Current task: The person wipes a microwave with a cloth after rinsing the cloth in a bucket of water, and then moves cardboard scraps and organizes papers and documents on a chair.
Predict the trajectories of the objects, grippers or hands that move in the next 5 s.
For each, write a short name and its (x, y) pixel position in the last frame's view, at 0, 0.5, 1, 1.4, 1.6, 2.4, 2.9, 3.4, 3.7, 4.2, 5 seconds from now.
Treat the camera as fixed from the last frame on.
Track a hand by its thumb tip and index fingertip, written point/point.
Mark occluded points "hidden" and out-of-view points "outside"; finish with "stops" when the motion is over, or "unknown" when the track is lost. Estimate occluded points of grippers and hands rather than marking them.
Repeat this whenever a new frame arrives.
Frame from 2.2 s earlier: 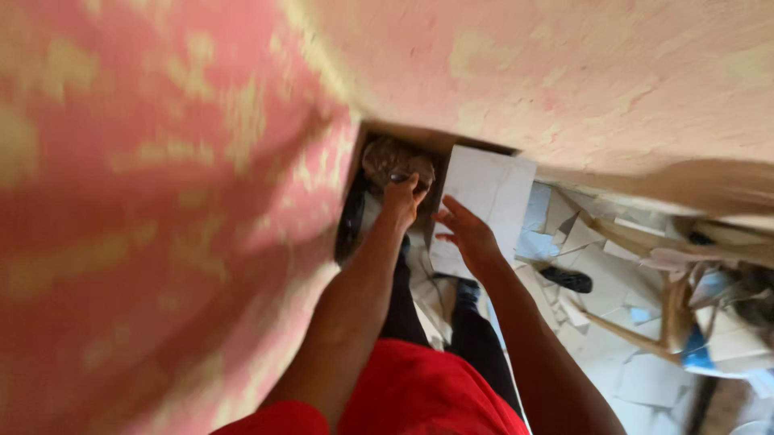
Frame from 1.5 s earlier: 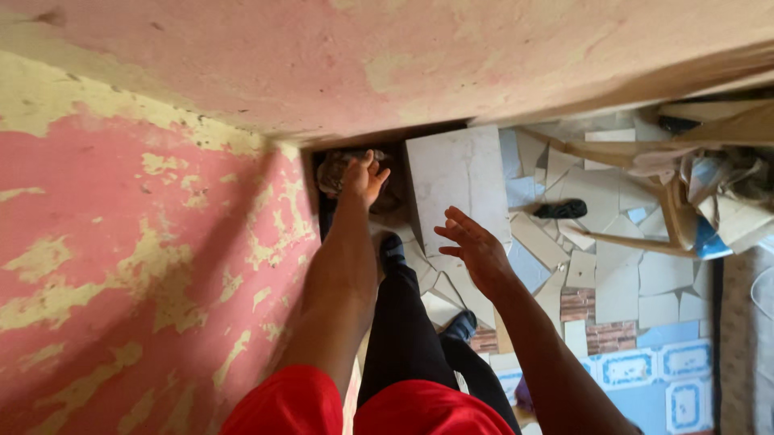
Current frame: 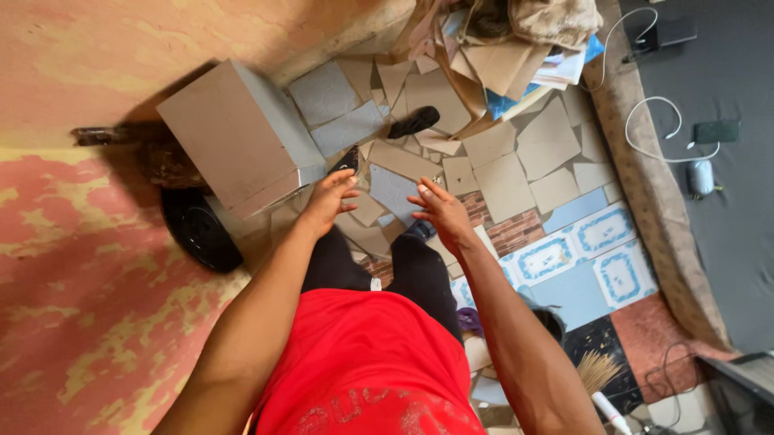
black sock: (415, 122) (415, 122) (415, 122) (422, 121) (427, 130) (585, 277) outside outside outside outside outside
small pale scrap: hidden (450, 158) (446, 153) (443, 149) (446, 149) hidden hidden hidden outside hidden hidden
left hand: (350, 181)/(353, 174) (430, 158)/(427, 151) (411, 144)/(410, 135) (406, 149)/(404, 144) (421, 153)/(420, 149) (563, 287)/(586, 270) outside outside outside outside outside
right hand: (422, 189)/(421, 180) (462, 155)/(458, 153) (437, 136)/(435, 136) (448, 148)/(446, 150) (456, 154)/(454, 156) (586, 285)/(588, 269) outside outside outside outside outside

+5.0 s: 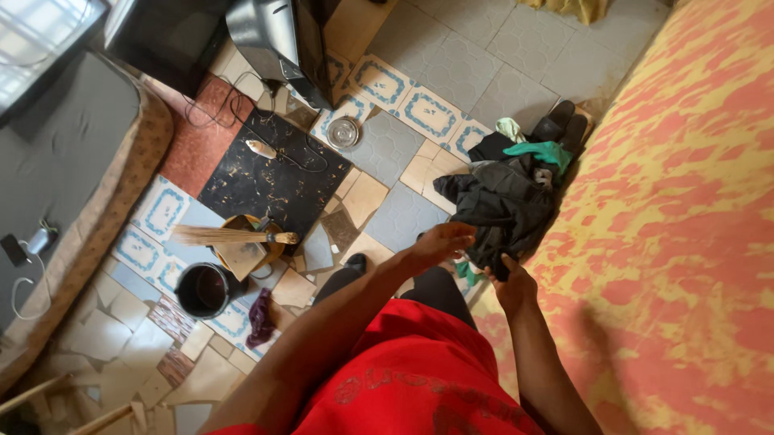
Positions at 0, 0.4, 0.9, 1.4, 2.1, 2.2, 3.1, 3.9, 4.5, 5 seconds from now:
small pale scrap: hidden hidden hidden (262, 431) outside outside hidden hidden hidden hidden
left hand: (472, 238)/(475, 230) (442, 210)/(442, 206) (322, 260)/(325, 251) outside/(261, 427) outside outside outside outside outside outside
right hand: (499, 258)/(495, 251) (553, 234)/(548, 247) (423, 218)/(423, 224) (295, 304)/(299, 310) (154, 417)/(161, 420) (128, 427)/(136, 427) outside outside outside outside

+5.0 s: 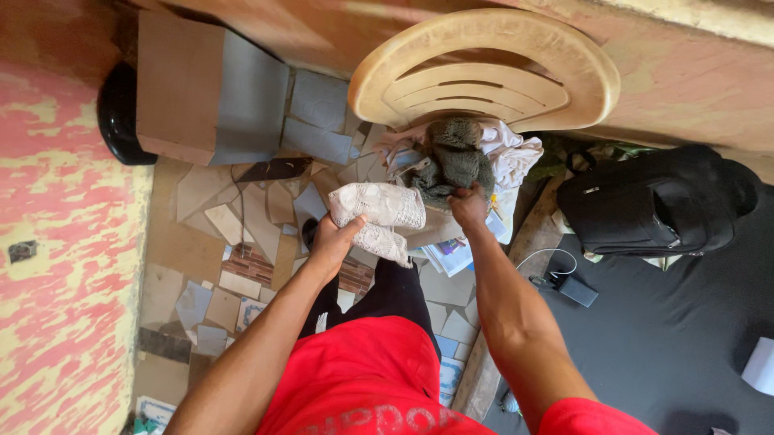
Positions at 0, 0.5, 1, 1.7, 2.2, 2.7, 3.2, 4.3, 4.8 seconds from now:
tan boot with pale sole: (377, 215) (335, 213) (164, 185) (5, 165) (11, 140) (11, 123) (79, 41) (120, 55) (120, 55)
boot with dark olive sole: (455, 160) (422, 210) (228, 185) (66, 169) (77, 149) (59, 126) (80, 26) (115, 25) (115, 25)
left hand: (362, 219)/(363, 208) (338, 219)/(342, 209) (216, 220)/(170, 159) outside/(30, 154) outside/(35, 142) outside/(19, 118) (16, 47)/(51, 48) (59, 74)/(92, 82) outside/(20, 41)
right hand: (448, 199)/(457, 191) (433, 219)/(434, 227) (216, 205)/(217, 210) outside/(29, 153) outside/(19, 132) (6, 108)/(42, 125) (17, 95)/(33, 94) outside (49, 90)/(68, 88)

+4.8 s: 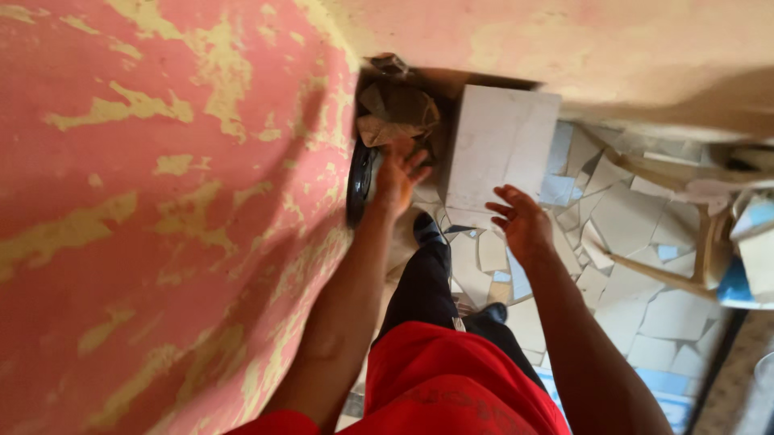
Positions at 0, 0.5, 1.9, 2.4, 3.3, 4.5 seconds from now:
flat brown cardboard sheets: (757, 260) (757, 260) outside outside (501, 118) (525, 129)
left hand: (388, 143)/(403, 138) (534, 242)/(539, 232) (749, 254)/(742, 243) (743, 296)/(727, 280) (500, 149)/(498, 148) outside/(759, 217)
right hand: (514, 193)/(506, 186) (663, 347)/(648, 333) outside outside (634, 187)/(623, 174) outside

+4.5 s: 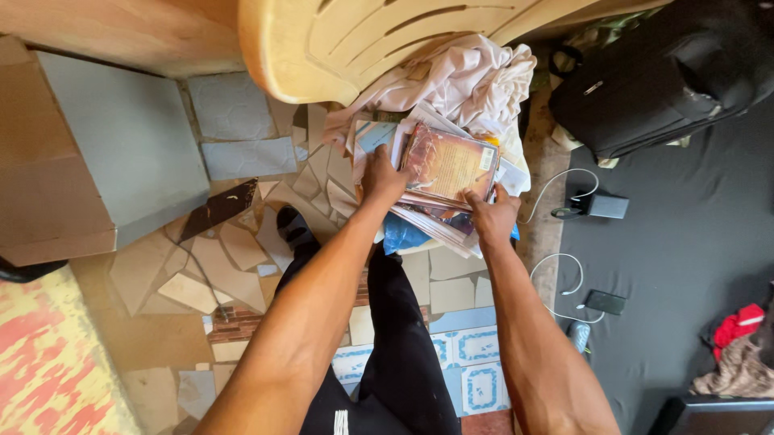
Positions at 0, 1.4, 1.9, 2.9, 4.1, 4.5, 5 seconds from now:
stack of books with orange cover: (447, 167) (322, 223) (119, 199) outside outside stops
white paper stack with colourful leaflet: (450, 224) (450, 224) (450, 224) (450, 224) (450, 224) (453, 181) (394, 214)
left hand: (413, 171)/(387, 148) (294, 236)/(292, 204) (75, 212)/(72, 203) outside (366, 206)/(361, 188) (420, 182)/(395, 160) (357, 221)/(355, 197)
right hand: (469, 193)/(500, 185) (365, 208)/(360, 211) (144, 183)/(168, 184) (55, 117)/(74, 89) (438, 201)/(448, 192) (489, 207)/(512, 209) (467, 219)/(468, 220)

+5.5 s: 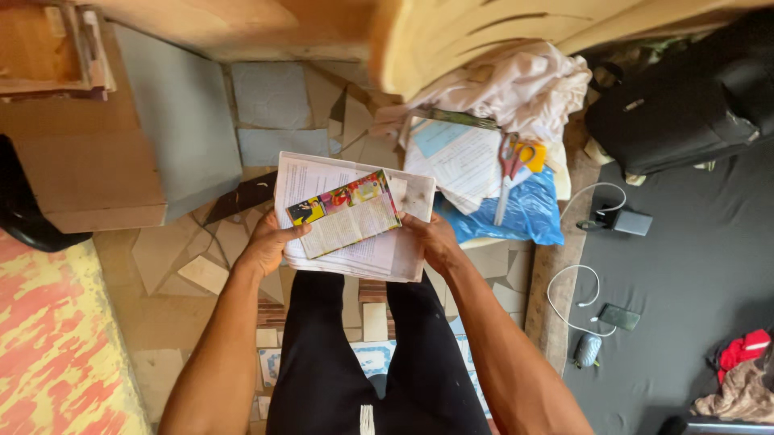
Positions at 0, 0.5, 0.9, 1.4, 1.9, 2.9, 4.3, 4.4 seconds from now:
white paper stack with colourful leaflet: (351, 217) (203, 172) (93, 90) (72, 65) (83, 77) stops
left hand: (310, 230)/(308, 208) (142, 199)/(127, 172) outside (53, 121)/(44, 129) (73, 140)/(63, 141) (420, 178)/(405, 162) (424, 157)/(415, 155) (424, 160)/(415, 154)
right hand: (404, 214)/(401, 210) (232, 157)/(241, 154) (116, 78)/(135, 75) (120, 92)/(150, 63) (189, 141)/(218, 123) (499, 207)/(504, 199) (475, 207)/(476, 187) (475, 208)/(475, 190)

